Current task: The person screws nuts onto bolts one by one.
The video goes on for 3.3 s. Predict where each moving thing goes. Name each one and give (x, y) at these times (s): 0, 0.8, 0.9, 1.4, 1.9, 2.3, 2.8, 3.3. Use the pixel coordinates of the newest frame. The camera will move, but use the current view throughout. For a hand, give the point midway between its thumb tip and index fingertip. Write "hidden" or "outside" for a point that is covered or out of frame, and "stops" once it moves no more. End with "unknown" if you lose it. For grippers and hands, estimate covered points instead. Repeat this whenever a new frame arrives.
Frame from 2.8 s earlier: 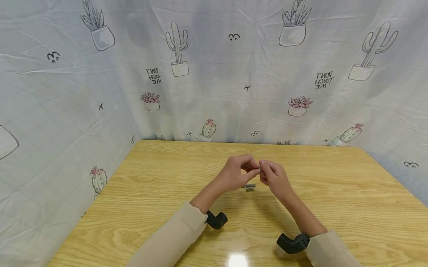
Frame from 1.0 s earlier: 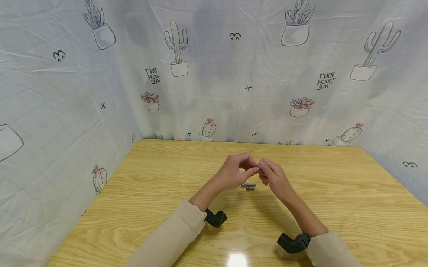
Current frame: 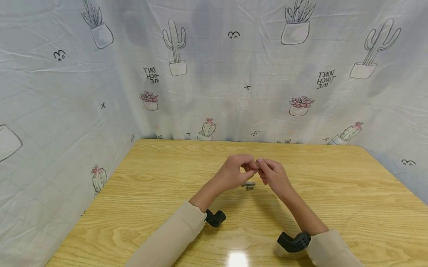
thin silver bolt with nut: (257, 165) (250, 163) (250, 163) (252, 167) (251, 176) (248, 179) stops
left hand: (255, 173) (245, 165) (245, 165) (246, 168) (246, 177) (244, 180) stops
right hand: (257, 168) (252, 164) (252, 164) (254, 168) (253, 178) (251, 181) stops

